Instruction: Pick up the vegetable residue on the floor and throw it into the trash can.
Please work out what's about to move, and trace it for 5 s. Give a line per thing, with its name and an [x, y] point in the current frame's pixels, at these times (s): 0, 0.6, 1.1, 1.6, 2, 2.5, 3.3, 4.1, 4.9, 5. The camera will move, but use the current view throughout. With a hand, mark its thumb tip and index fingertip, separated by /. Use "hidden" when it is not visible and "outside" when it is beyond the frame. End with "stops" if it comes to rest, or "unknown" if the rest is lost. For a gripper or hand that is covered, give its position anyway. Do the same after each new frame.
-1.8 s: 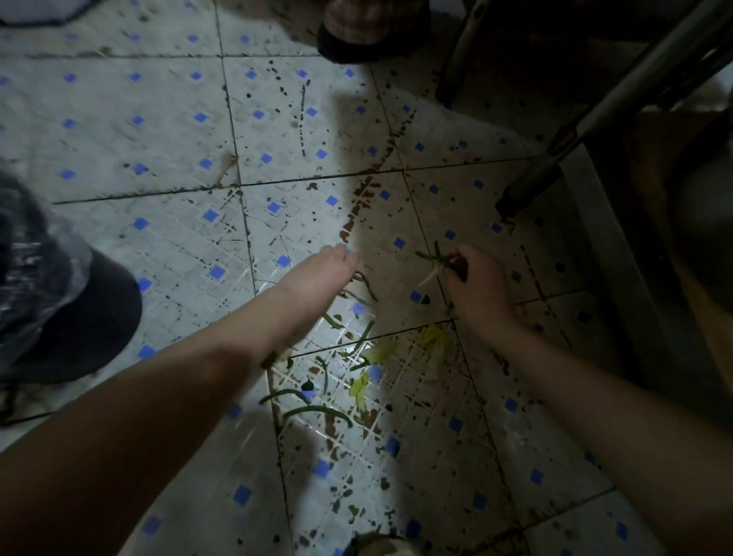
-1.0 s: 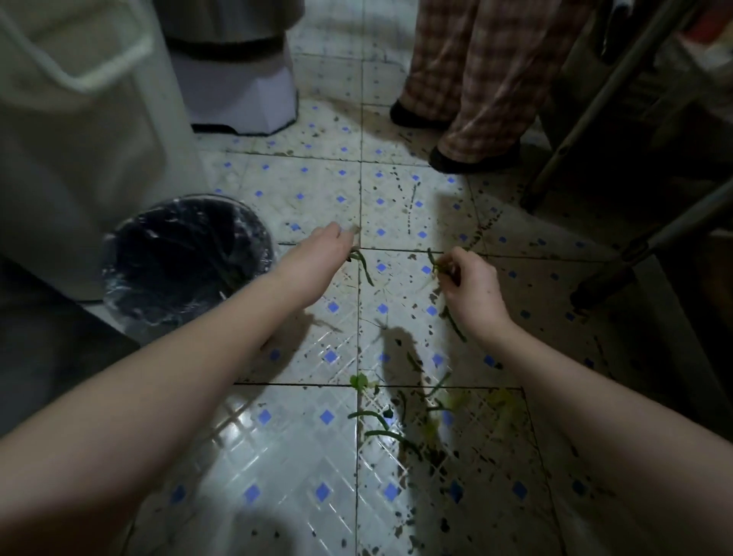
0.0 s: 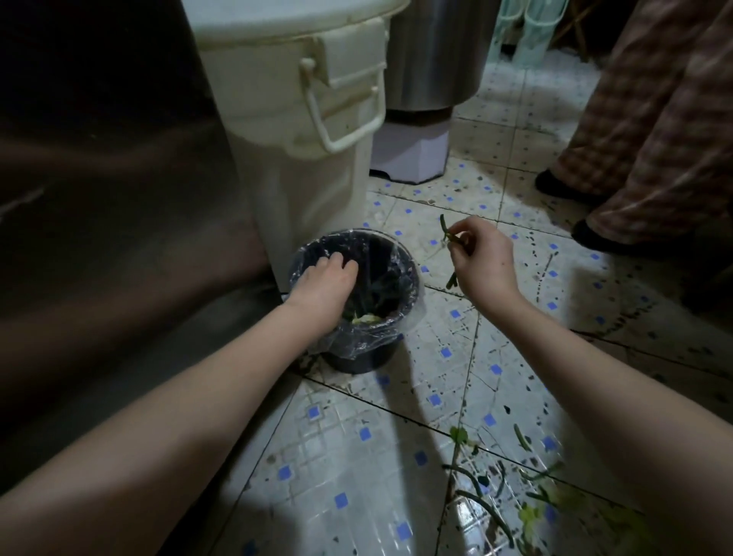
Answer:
bunch of green and pale stems: [450, 240] [383, 270] hidden hidden hidden hidden hidden hidden hidden hidden
dark green stem: [588, 414] [588, 414] [588, 414] [588, 414] [588, 414] [587, 399] [589, 408] [628, 462] [636, 512] [628, 517]
left hand: [328, 295]/[348, 265] [333, 294]/[338, 272] [381, 295]/[387, 272] [453, 309]/[460, 295] [473, 339]/[484, 325] [491, 365]/[497, 351] [503, 382]/[509, 376] [525, 400]/[530, 393] [522, 427]/[528, 421] [518, 427]/[525, 422]
right hand: [455, 242]/[447, 231] [394, 248]/[390, 239] [460, 282]/[450, 268] [573, 360]/[564, 342] [593, 406]/[583, 383] [585, 418]/[576, 410] [595, 431]/[588, 414] [616, 476]/[626, 480] [627, 525]/[635, 534] [626, 538]/[631, 542]

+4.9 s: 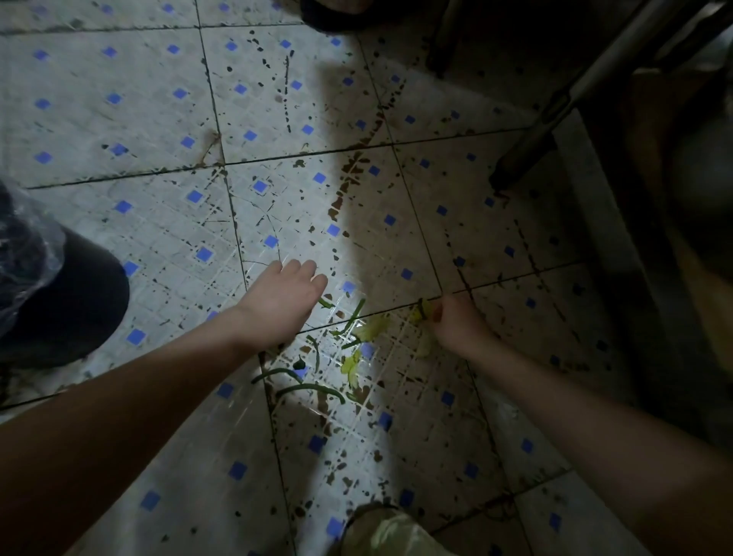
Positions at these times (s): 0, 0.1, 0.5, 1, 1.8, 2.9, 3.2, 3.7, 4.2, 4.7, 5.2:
dark green stem: [421, 308] [417, 316] [412, 322] [399, 345] hidden hidden hidden hidden [413, 325] [437, 322] [437, 333]
yellow leaf scrap: [421, 321] [426, 312] [424, 312] [401, 332] [370, 330] [398, 334] [403, 332] [409, 331] [421, 332] [443, 329] [444, 337]
pale green leaf scrap: [372, 329] [372, 329] [372, 329] [372, 329] [354, 330] [385, 336] [387, 336] [391, 335] [393, 332] [407, 333] [386, 325]
left hand: [308, 294]/[314, 282] [304, 296]/[311, 285] [303, 296]/[307, 283] [290, 317]/[303, 301] [296, 317]/[312, 302] [311, 288]/[335, 259] [321, 291]/[340, 268] [367, 339]/[361, 302] [336, 328]/[368, 320] [383, 333]/[405, 314] [378, 335]/[392, 321]
right hand: [423, 317]/[430, 319] [424, 328]/[429, 328] [413, 334]/[433, 299] [408, 343]/[398, 326] [378, 336]/[365, 323] [401, 337]/[399, 332] [406, 337]/[398, 328] [415, 336]/[405, 324] [424, 335]/[416, 322] [446, 334]/[437, 322] [447, 340]/[436, 325]

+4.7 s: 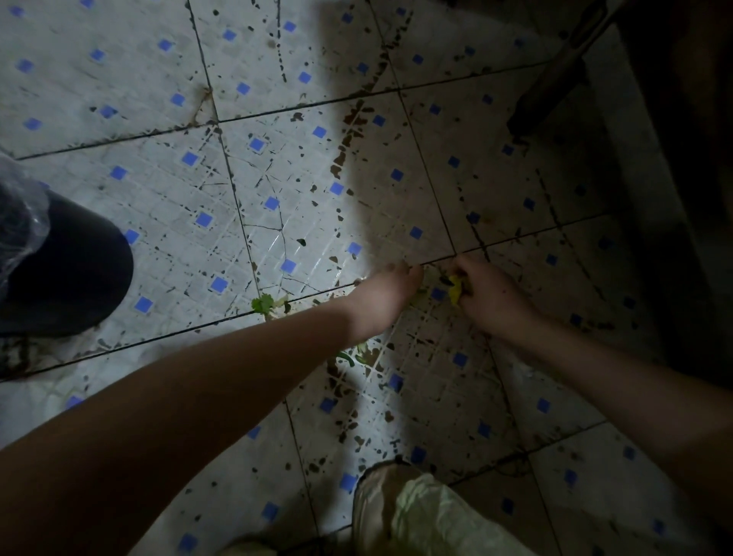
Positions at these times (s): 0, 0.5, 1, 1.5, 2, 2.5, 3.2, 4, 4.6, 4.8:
dark green stem: [446, 280] [445, 289] [432, 283] [420, 276] [407, 270] [303, 209] [75, 177] hidden hidden hidden
yellow leaf scrap: [455, 289] [455, 297] [444, 288] [449, 292] [416, 279] [318, 216] [107, 187] outside outside outside
pale green leaf scrap: [417, 295] [394, 287] [371, 278] [377, 279] [344, 264] [207, 207] outside hidden hidden hidden
left hand: [391, 294]/[413, 275] [386, 298]/[400, 282] [326, 284]/[358, 263] [333, 283]/[365, 265] [309, 268]/[330, 251] [155, 238]/[175, 202] outside outside outside outside
right hand: [457, 294]/[449, 282] [459, 301]/[447, 285] [446, 292]/[437, 280] [450, 295]/[442, 284] [423, 284]/[415, 275] [328, 224]/[306, 213] [119, 189]/[76, 171] outside outside outside

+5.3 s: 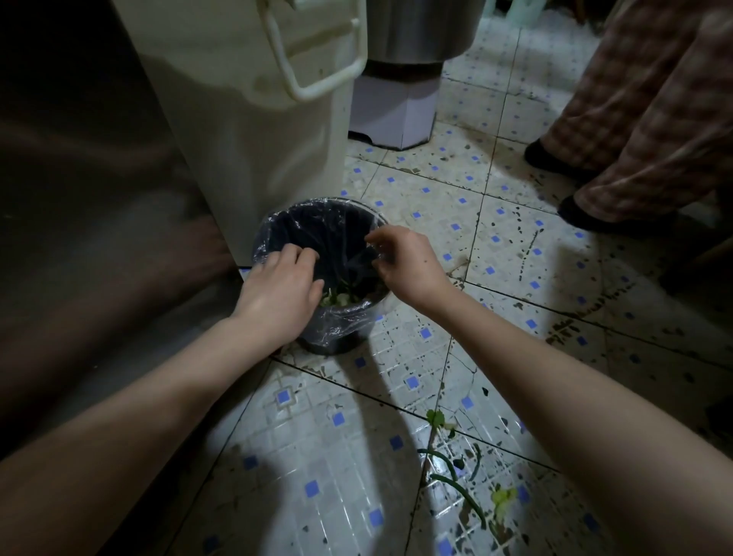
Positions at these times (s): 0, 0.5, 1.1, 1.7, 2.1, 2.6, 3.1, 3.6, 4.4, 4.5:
curved green stem: [441, 456] [441, 456] [441, 456] [441, 456] [441, 456] [441, 456] [441, 456] [446, 460] [461, 468] [462, 471]
long curved green stem: [464, 493] [464, 493] [464, 493] [464, 493] [464, 493] [464, 493] [464, 493] [451, 486] [494, 475] [501, 481]
yellow-green leaf: [503, 500] [503, 500] [503, 500] [503, 500] [503, 500] [495, 507] [498, 504] [475, 508] [523, 487] [532, 494]
left hand: [322, 277]/[313, 250] [368, 279]/[358, 253] [447, 348]/[449, 321] [441, 412]/[454, 381] [431, 444]/[448, 404] [412, 478]/[435, 425] [432, 464]/[449, 425] [435, 457]/[442, 443] [448, 451]/[457, 452] [448, 454]/[459, 453]
right hand: [382, 260]/[367, 235] [451, 287]/[438, 262] [509, 388]/[502, 352] [543, 484]/[532, 440] [514, 533]/[499, 482] [506, 515]/[490, 497] [501, 513]/[499, 506] [475, 517]/[466, 492] [514, 495]/[511, 477] [522, 498]/[521, 485]

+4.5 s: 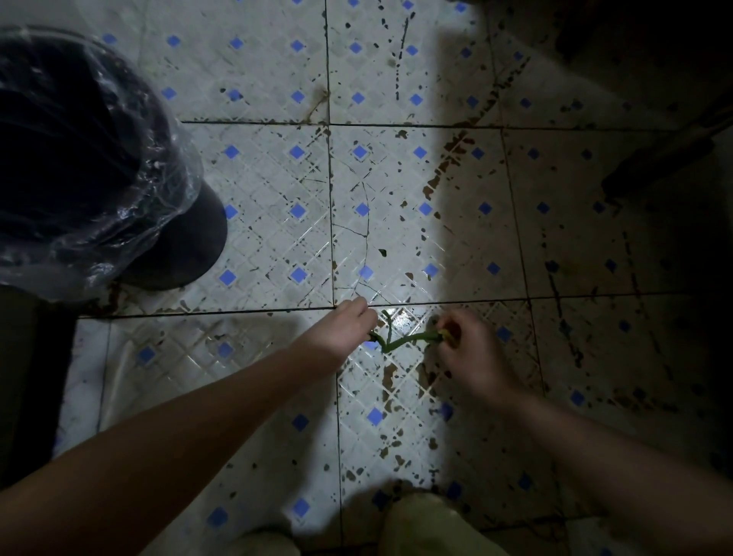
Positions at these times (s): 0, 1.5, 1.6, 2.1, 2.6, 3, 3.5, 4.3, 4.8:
curved green stem: [379, 340] [303, 318] [306, 319] [306, 302] [297, 238] [163, 158] [97, 193] hidden hidden
long curved green stem: [413, 337] [351, 326] [354, 330] [354, 334] [372, 246] [333, 227] [297, 219] [351, 253] [352, 258]
yellow-green leaf: [446, 336] [377, 323] [378, 324] [381, 329] [406, 246] [365, 225] [333, 213] [381, 248] [374, 251]
thin green stem: [389, 326] [296, 323] [299, 324] hidden hidden hidden hidden hidden hidden
left hand: [359, 331]/[371, 325] [281, 314]/[293, 310] [278, 321]/[294, 315] [277, 293]/[297, 287] [252, 250]/[280, 230] [126, 147]/[134, 147] [55, 199]/[83, 159] [232, 216]/[266, 160] [267, 270]/[287, 237]
right hand: [438, 343]/[432, 334] [381, 329]/[377, 313] [382, 329]/[376, 317] [388, 336]/[382, 327] [411, 257]/[402, 244] [376, 233]/[364, 221] [345, 222]/[331, 212] [386, 254]/[383, 248] [380, 253]/[374, 248]

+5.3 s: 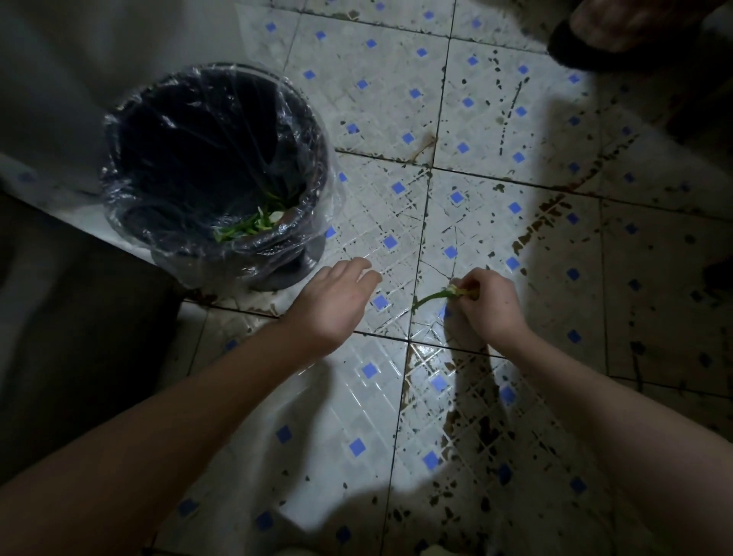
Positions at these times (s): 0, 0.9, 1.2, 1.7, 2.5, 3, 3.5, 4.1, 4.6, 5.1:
long curved green stem: [433, 296] [355, 148] [249, 156] hidden hidden hidden hidden hidden hidden hidden
yellow-green leaf: [457, 291] [393, 136] [289, 135] [292, 163] hidden hidden hidden hidden hidden hidden
left hand: [357, 291]/[381, 267] [300, 320]/[324, 290] [250, 339]/[270, 307] [267, 339]/[286, 306] [343, 326]/[359, 300] [367, 327]/[386, 305] [378, 337]/[397, 316] [386, 341]/[407, 317] [367, 334]/[385, 315] [353, 335]/[371, 311]
right hand: [459, 293]/[457, 285] [408, 146]/[396, 135] [304, 139]/[290, 129] [308, 160]/[288, 129] [452, 225]/[446, 207] [495, 344]/[484, 337] [498, 380]/[483, 375] [497, 377]/[476, 365] [524, 356]/[507, 346] [519, 337]/[506, 322]

